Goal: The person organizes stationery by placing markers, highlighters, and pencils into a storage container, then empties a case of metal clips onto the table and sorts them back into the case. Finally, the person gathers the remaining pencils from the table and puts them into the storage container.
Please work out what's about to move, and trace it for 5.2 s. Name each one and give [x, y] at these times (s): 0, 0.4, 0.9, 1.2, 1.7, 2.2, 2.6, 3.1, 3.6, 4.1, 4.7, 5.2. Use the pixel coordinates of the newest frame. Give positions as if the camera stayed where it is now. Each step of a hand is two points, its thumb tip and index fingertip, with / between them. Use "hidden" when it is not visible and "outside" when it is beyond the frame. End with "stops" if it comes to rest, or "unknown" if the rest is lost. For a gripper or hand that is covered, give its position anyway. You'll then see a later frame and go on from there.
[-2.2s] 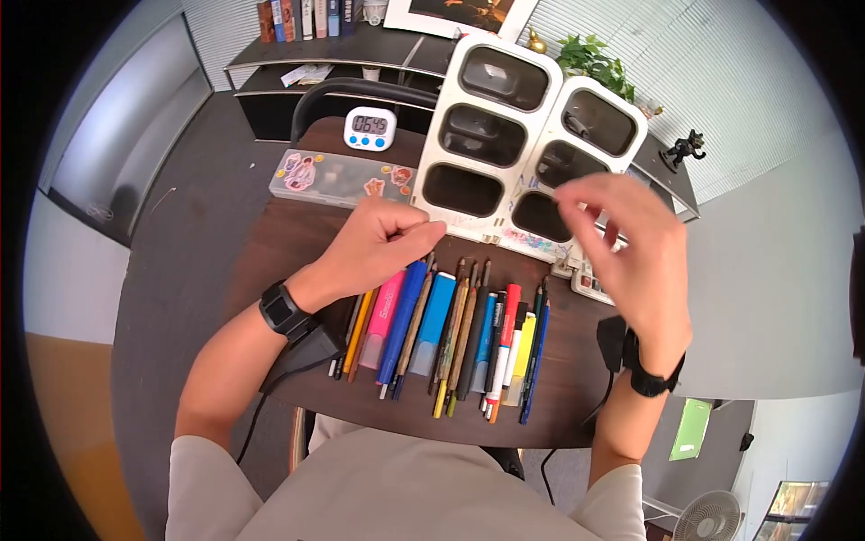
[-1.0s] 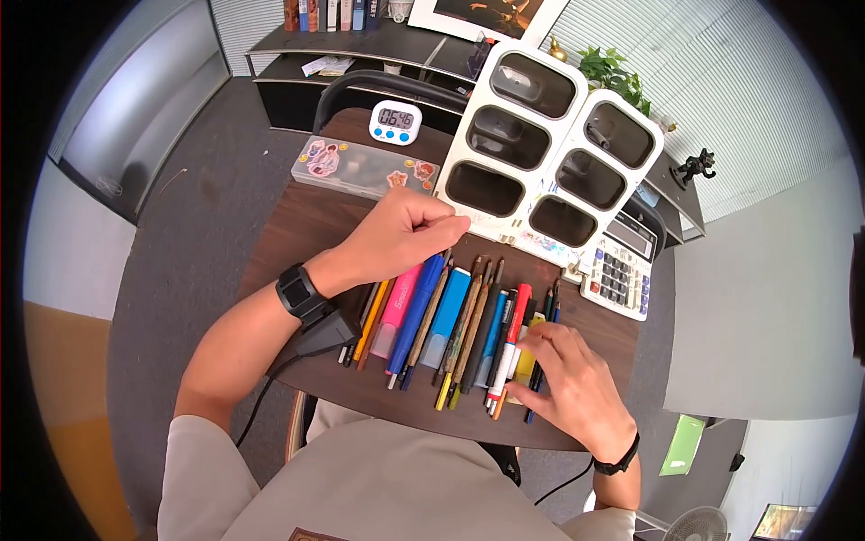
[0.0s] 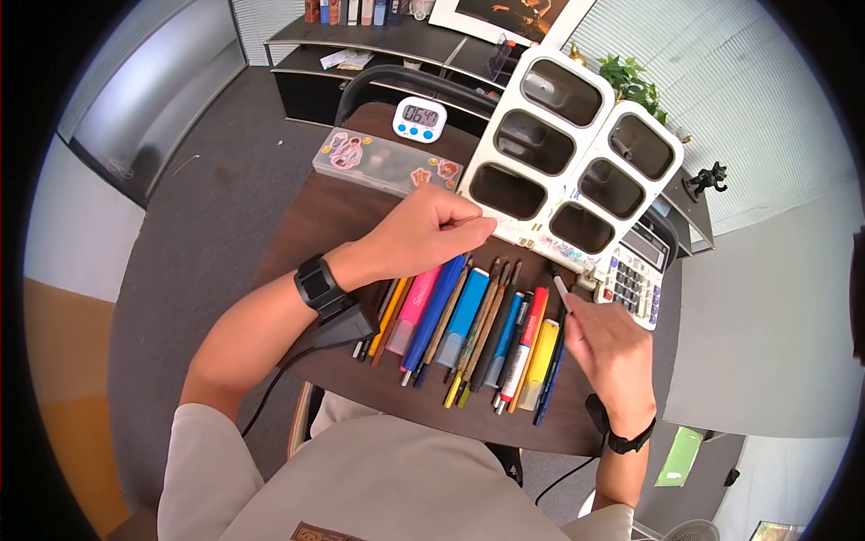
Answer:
gray pen with black cap: [562, 289] [680, 191] [630, 153] [624, 149] stops
black pen: [518, 333] [518, 333] [518, 333] [518, 333] [518, 333] [518, 333] [518, 333] [518, 333] [518, 333] [518, 333] [543, 280] [678, 166]
right hand: [567, 326]/[570, 301] [696, 226]/[704, 205] [646, 174]/[649, 159] [640, 177]/[644, 158] [637, 177]/[636, 153] [638, 185]/[642, 151] [548, 328]/[542, 315] [531, 368]/[520, 353] [547, 337]/[539, 320] [545, 336]/[550, 308] [536, 293]/[532, 277] [678, 185]/[684, 170]

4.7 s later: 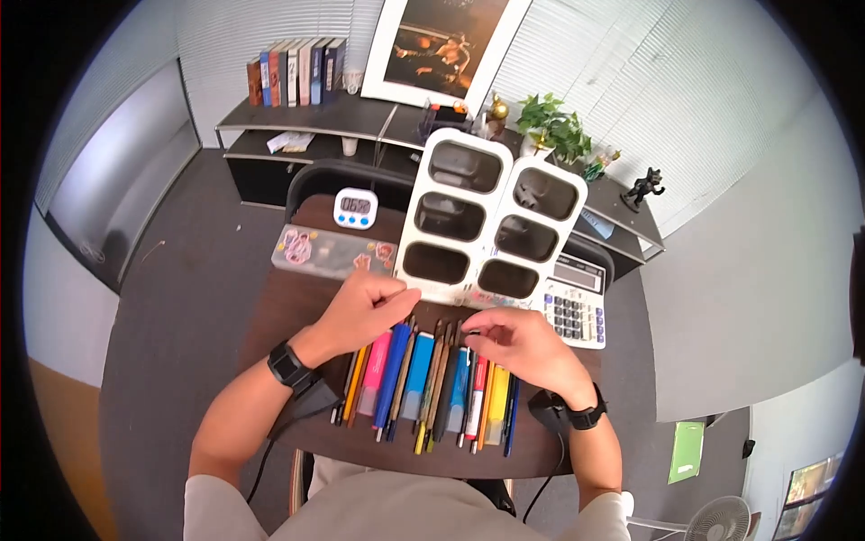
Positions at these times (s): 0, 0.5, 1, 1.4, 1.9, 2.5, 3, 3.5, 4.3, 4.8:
black pen: [474, 333] [570, 207] [553, 210] [550, 209] [546, 208] stops
dark blue marker: [392, 373] [392, 373] [392, 373] [392, 373] [392, 373] [394, 366] [406, 341] [496, 199] [532, 244] [510, 242]
right hand: [473, 344]/[468, 331] [576, 222]/[580, 206] [553, 224]/[560, 205] [531, 228]/[534, 201] [531, 232]/[538, 203] [393, 428]/[387, 418] [408, 407]/[399, 394] [505, 230]/[500, 203] [543, 257]/[542, 236] [540, 334]/[544, 333]

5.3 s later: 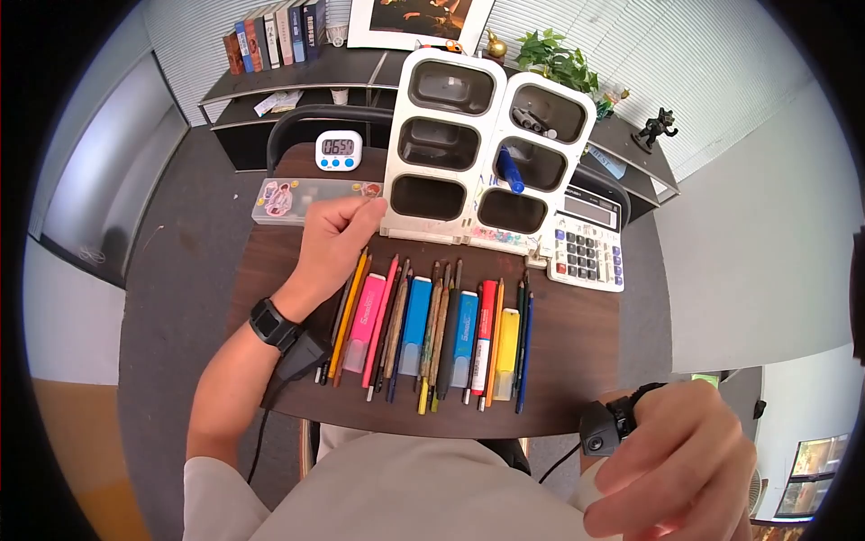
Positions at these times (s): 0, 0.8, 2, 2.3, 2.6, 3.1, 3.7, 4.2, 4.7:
red and white marker: [484, 338] [479, 343] [484, 339] [484, 335] [577, 275] [534, 182] [527, 176] stops

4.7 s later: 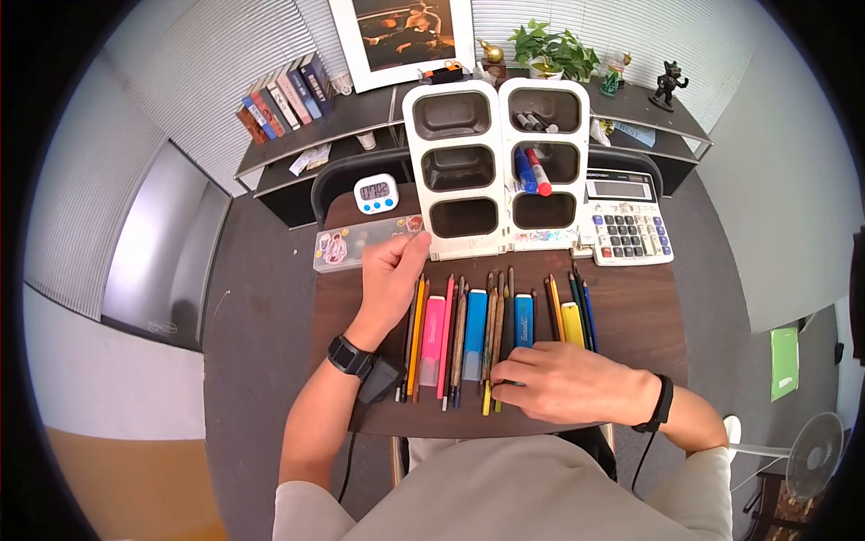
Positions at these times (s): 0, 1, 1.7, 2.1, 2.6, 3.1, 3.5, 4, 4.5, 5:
black marker: [506, 341] [562, 187] [553, 178] stops
yellow highlighter: [573, 331] [573, 331] [573, 331] [573, 331] [573, 331] [517, 317] [447, 241] [440, 189] [451, 176] [451, 176]
left hand: [424, 236]/[403, 270] [424, 236]/[403, 269] [436, 320]/[400, 338] [448, 328]/[415, 344] [451, 315]/[421, 329] [498, 366]/[535, 353] [438, 289]/[452, 265] [432, 222]/[436, 186] [443, 246]/[453, 228] [501, 330]/[526, 316]
right hand: [524, 399]/[514, 390] [573, 202]/[566, 176] [591, 325]/[608, 346] [585, 318]/[603, 331] [575, 391]/[557, 305] [531, 378]/[506, 261] [536, 347]/[522, 285] [546, 373]/[544, 333] [545, 376]/[553, 347] [543, 379]/[547, 344]

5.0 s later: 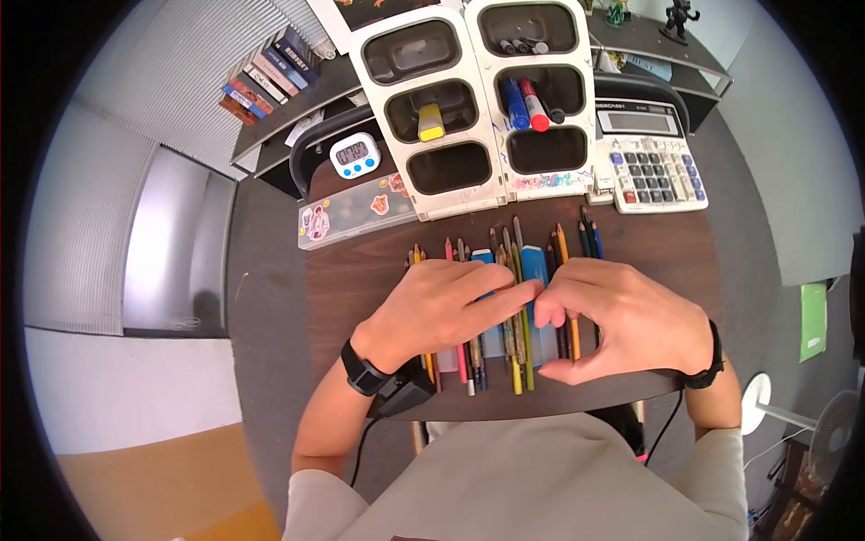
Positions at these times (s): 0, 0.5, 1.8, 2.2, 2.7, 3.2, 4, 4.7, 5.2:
blue highlighter: [539, 303] [532, 292] [444, 122] stops
blue highlighter: [488, 303] [488, 303] [488, 303] [488, 303] [480, 290] [489, 229] [426, 111] [436, 64] [405, 70]
left hand: [502, 302]/[531, 285] [498, 295]/[501, 275] [432, 218]/[400, 151] [419, 213]/[393, 157] [411, 208]/[398, 171] [456, 257]/[467, 223] [420, 234]/[376, 181] [427, 236]/[407, 188] [425, 235]/[406, 192]
right hand: [553, 364]/[557, 322] [547, 339]/[540, 312] [463, 143]/[434, 124] [452, 186]/[421, 167] [496, 347]/[485, 323] [528, 297]/[504, 252] [461, 129]/[421, 81] [448, 77]/[433, 47] [416, 77]/[408, 53]

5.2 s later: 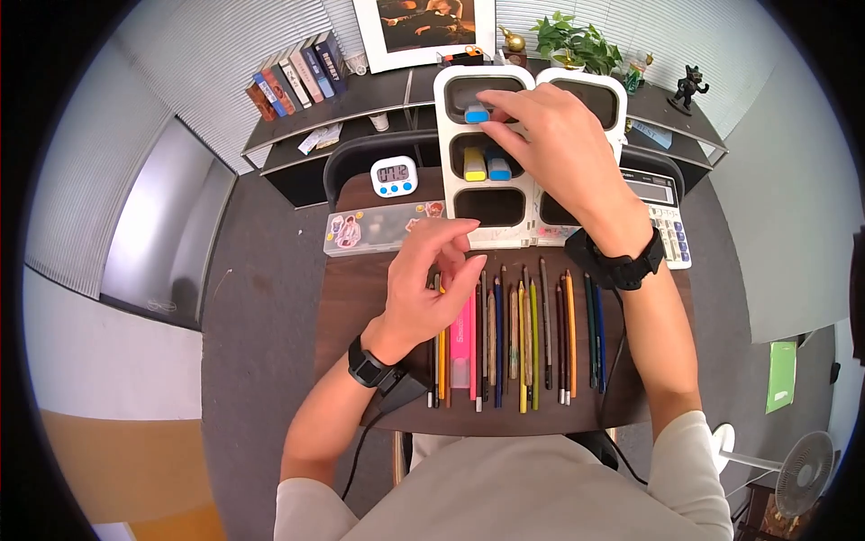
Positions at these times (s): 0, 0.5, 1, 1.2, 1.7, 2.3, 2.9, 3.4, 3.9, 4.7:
blue highlighter: [476, 114] [472, 110] [486, 161] [498, 156] [497, 156] [496, 153] [496, 153] [496, 153] [496, 153] hidden
pink highlighter: [461, 338] [461, 338] [461, 338] [461, 338] [461, 338] [461, 338] [460, 335] [494, 262] [467, 254] [477, 159]
left hand: [470, 261]/[468, 221] [465, 254]/[465, 218] [454, 240]/[453, 211] [459, 239]/[454, 210] [461, 240]/[455, 211] [435, 223]/[432, 194] [418, 209]/[418, 187] [468, 270]/[494, 243] [468, 256]/[470, 227] [454, 242]/[451, 205]
right hand: [494, 126]/[491, 103] [476, 121]/[466, 95] [501, 177]/[480, 151] [514, 170]/[496, 145] [511, 173]/[498, 149] [489, 226]/[477, 208] [474, 384]/[477, 356] [516, 314]/[516, 273] [485, 287]/[475, 255] [483, 174]/[477, 153]

